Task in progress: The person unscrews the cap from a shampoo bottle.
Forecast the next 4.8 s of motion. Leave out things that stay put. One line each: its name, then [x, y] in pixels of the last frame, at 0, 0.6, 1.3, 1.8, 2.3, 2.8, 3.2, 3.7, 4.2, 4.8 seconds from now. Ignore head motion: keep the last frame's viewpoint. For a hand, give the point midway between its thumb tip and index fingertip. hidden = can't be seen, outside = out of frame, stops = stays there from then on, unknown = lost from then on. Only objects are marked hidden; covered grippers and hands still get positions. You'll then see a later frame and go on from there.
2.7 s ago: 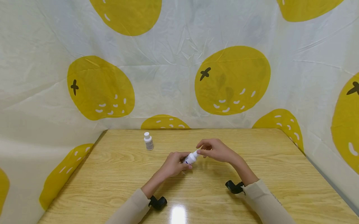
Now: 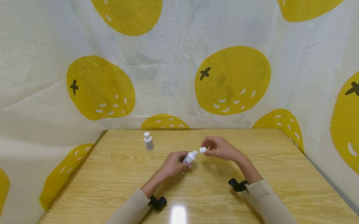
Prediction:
small white shampoo bottle: [190, 159] [188, 157] [186, 155] [185, 147] [185, 139] [186, 136] stops
left hand: [197, 162] [195, 160] [193, 156] [191, 148] [191, 139] [192, 135] stops

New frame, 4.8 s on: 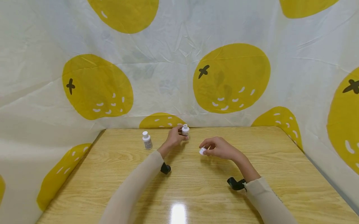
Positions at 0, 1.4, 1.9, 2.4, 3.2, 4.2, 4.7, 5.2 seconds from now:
small white bottle cap: [203, 151] [202, 135] [200, 134] [198, 135] stops
left hand: [190, 132] [163, 143] [149, 146] [146, 140] [147, 140] [150, 139] stops
right hand: [205, 151] [205, 135] [203, 134] [201, 135] [199, 137] [203, 140] [206, 150] [206, 154]

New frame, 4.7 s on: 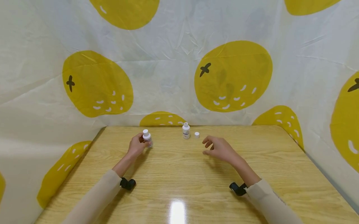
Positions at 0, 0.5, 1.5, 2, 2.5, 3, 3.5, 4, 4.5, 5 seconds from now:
small white shampoo bottle: [148, 139] [148, 140] [168, 147] [177, 153] [183, 155] [186, 157] stops
left hand: [151, 139] [152, 138] [174, 146] [183, 153] [191, 156] [194, 159] [195, 161] stops
right hand: [207, 149] [207, 153] [203, 155] [201, 153] [199, 151] [197, 151] [197, 153] stops

